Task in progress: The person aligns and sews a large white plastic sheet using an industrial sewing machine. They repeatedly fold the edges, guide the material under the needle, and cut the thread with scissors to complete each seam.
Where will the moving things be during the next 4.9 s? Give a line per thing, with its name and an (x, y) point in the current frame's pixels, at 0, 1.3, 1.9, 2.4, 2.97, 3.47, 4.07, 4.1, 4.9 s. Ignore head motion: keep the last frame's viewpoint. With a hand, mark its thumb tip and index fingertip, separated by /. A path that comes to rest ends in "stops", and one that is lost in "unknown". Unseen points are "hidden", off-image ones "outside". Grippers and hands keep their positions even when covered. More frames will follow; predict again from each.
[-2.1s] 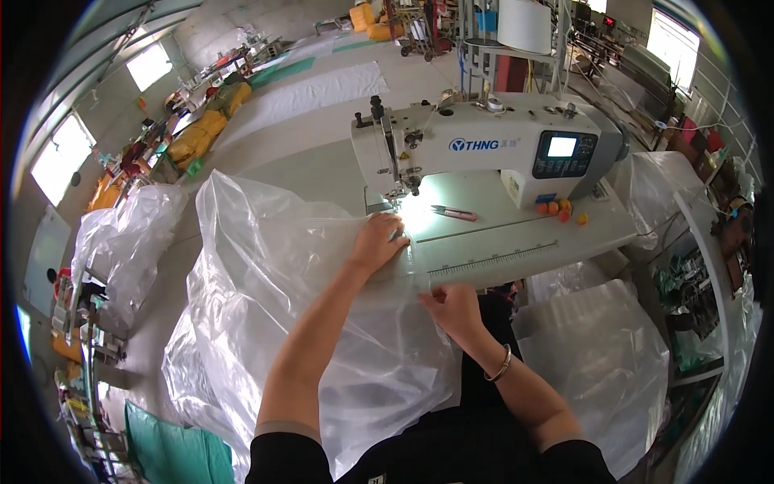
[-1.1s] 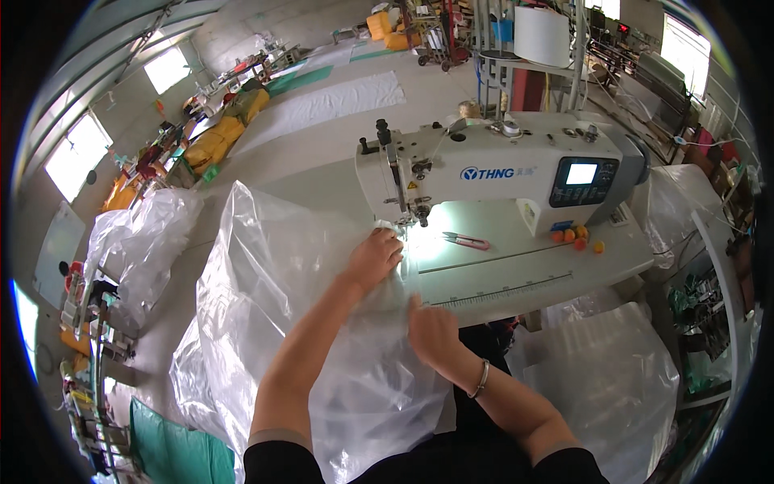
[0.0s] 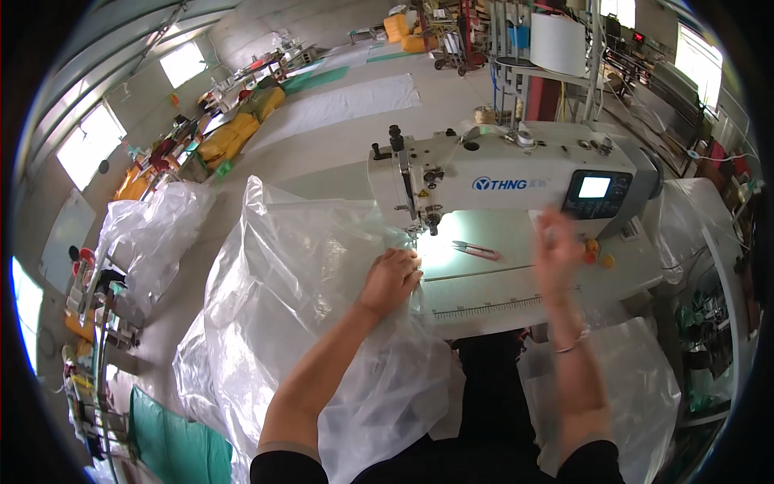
left hand: (418, 274)/(419, 263) (428, 294)/(431, 277) (407, 251)/(408, 239) (414, 256)/(408, 240) (411, 289)/(413, 256) (411, 282)/(419, 259) (412, 272)/(418, 256) (411, 271)/(418, 256) (412, 361)/(418, 331)
right hand: (543, 224)/(546, 213) (675, 204)/(674, 202) (430, 264)/(430, 260) (430, 268)/(430, 261) (425, 304)/(427, 281) (416, 305)/(420, 281) (419, 295)/(424, 273) (418, 293)/(423, 272) (419, 367)/(420, 365)

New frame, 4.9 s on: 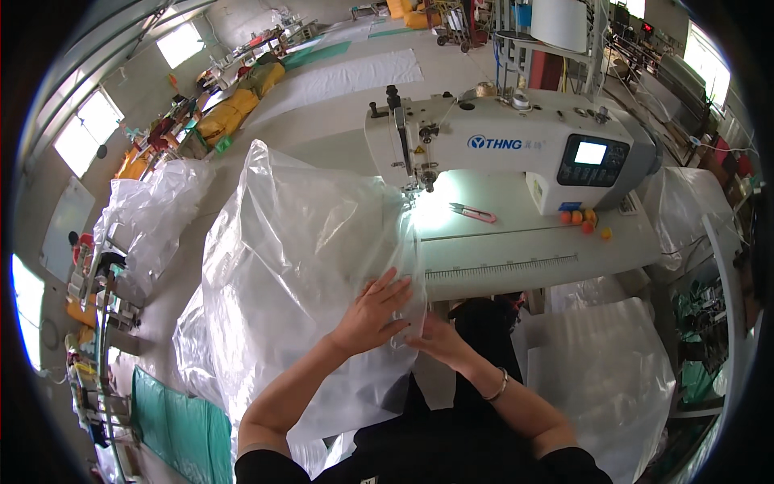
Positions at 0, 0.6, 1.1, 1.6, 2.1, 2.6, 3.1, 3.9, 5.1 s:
large translucent white plastic sheet: (312, 288) (309, 296) (310, 291) (305, 272) (307, 269) (312, 263) (318, 261) (322, 258) (306, 290)
pink-handled thread snips: (474, 213) (474, 213) (474, 213) (474, 213) (474, 213) (473, 214) (465, 191) (487, 196) (496, 209)
left hand: (405, 323)/(411, 293) (425, 335)/(419, 335) (415, 316)/(422, 306) (410, 266)/(418, 252) (400, 204)/(401, 196) (389, 178)/(387, 155) (408, 176)/(400, 175) (406, 173)/(396, 162) (359, 410)/(350, 385)
right hand: (412, 330)/(413, 328) (427, 303)/(441, 307) (429, 312)/(430, 295) (420, 288)/(422, 282) (420, 246)/(423, 247) (474, 218)/(477, 207) (467, 190)/(467, 184) (484, 202)/(487, 195) (366, 435)/(353, 407)

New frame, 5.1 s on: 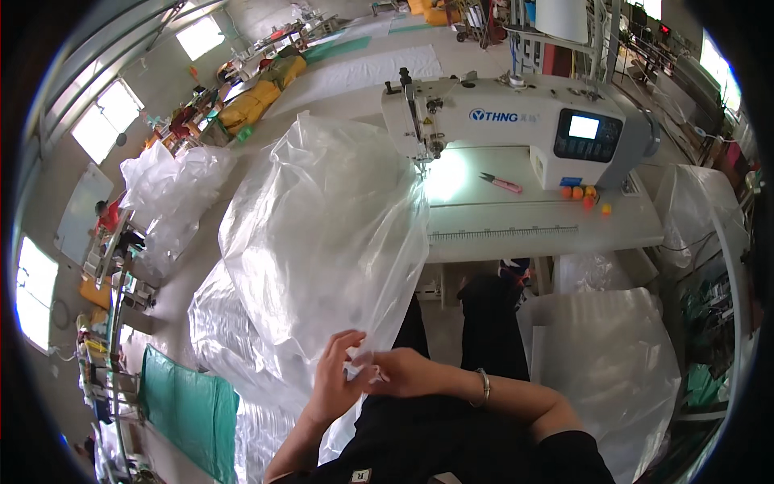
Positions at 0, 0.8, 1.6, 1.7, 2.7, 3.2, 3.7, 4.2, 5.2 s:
large translucent white plastic sheet: (324, 242) (326, 248) (331, 284) (331, 284) (317, 265) (320, 249) (327, 237) (325, 241) (326, 233)
left hand: (364, 361)/(357, 334) (345, 355)/(345, 352) (395, 386)/(394, 383) (395, 388)/(395, 385) (422, 395)/(418, 394) (414, 390)/(412, 387) (415, 340)/(413, 340) (442, 285)/(441, 285) (432, 215)/(419, 187)
right hand: (368, 390)/(359, 361) (370, 373)/(376, 375) (400, 431)/(404, 425) (399, 431)/(404, 425) (403, 326)/(401, 331) (431, 246)/(438, 237) (432, 227)/(436, 220) (436, 210)/(440, 209) (428, 255)/(428, 242)

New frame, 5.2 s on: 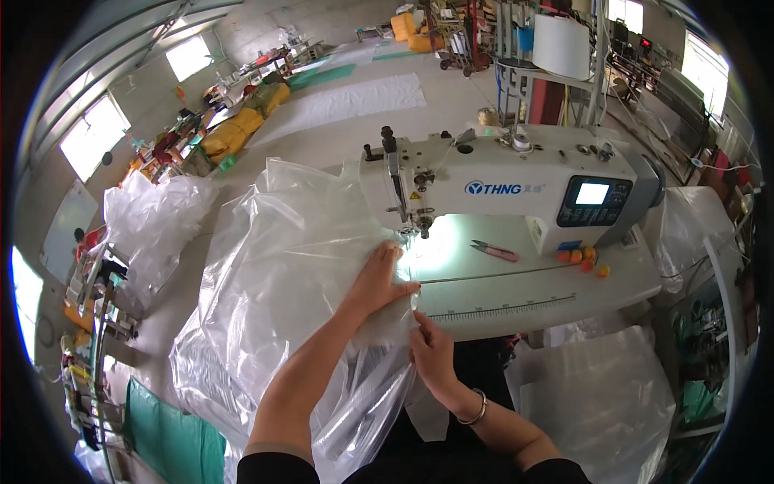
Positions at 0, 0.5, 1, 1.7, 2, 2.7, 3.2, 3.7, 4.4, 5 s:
large translucent white plastic sheet: (302, 309) (307, 318) (297, 318) (306, 313) (302, 308) (299, 302) (299, 305) (304, 308) (304, 341) (288, 355)
left hand: (416, 286)/(401, 253) (416, 312)/(417, 274) (432, 356)/(443, 329) (409, 314)/(420, 301) (396, 286)/(409, 277) (393, 262)/(399, 257) (398, 263)/(407, 257) (395, 267)/(402, 259) (283, 373)/(267, 352) (293, 422)/(297, 404)
right hand: (412, 332)/(412, 315) (434, 333)/(430, 316) (443, 305)/(447, 300) (427, 333)/(427, 315) (408, 314)/(413, 296) (413, 288)/(416, 278) (413, 288)/(416, 276) (415, 282)/(416, 269) (434, 248)/(436, 249) (375, 404)/(391, 406)

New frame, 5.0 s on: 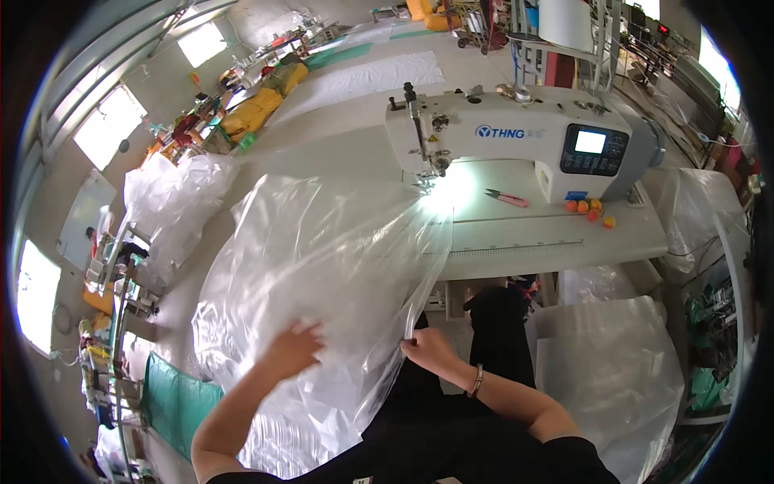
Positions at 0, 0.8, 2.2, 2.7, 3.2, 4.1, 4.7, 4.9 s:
large translucent white plastic sheet: (317, 296) (319, 291) (282, 240) (287, 252) (286, 260) (303, 267) (309, 272) (312, 272)
left hand: (316, 364)/(321, 346) (257, 324)/(254, 321) (351, 387)/(351, 378) (380, 376)/(366, 351) (366, 367)/(372, 356) (424, 272)/(424, 247) (432, 224)/(438, 207) (429, 226)/(434, 205)
right hand: (397, 347)/(412, 351) (422, 371)/(418, 371) (355, 245)/(354, 231) (408, 332)/(419, 326) (410, 321)/(400, 318) (450, 321)/(440, 331) (440, 342)/(446, 347) (453, 327)/(464, 333)

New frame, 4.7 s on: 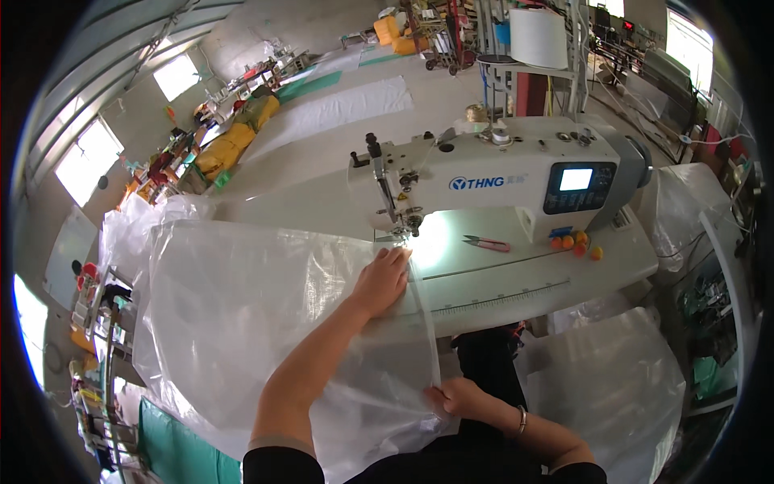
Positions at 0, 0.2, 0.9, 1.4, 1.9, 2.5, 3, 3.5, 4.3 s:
right hand: (426, 395)/(434, 397) (438, 382)/(450, 384) (413, 259)/(420, 252) (414, 262)/(416, 257) (416, 258)/(417, 258) (413, 270)/(412, 262) (409, 277)/(410, 272) (400, 275)/(404, 275) (421, 222)/(424, 230)

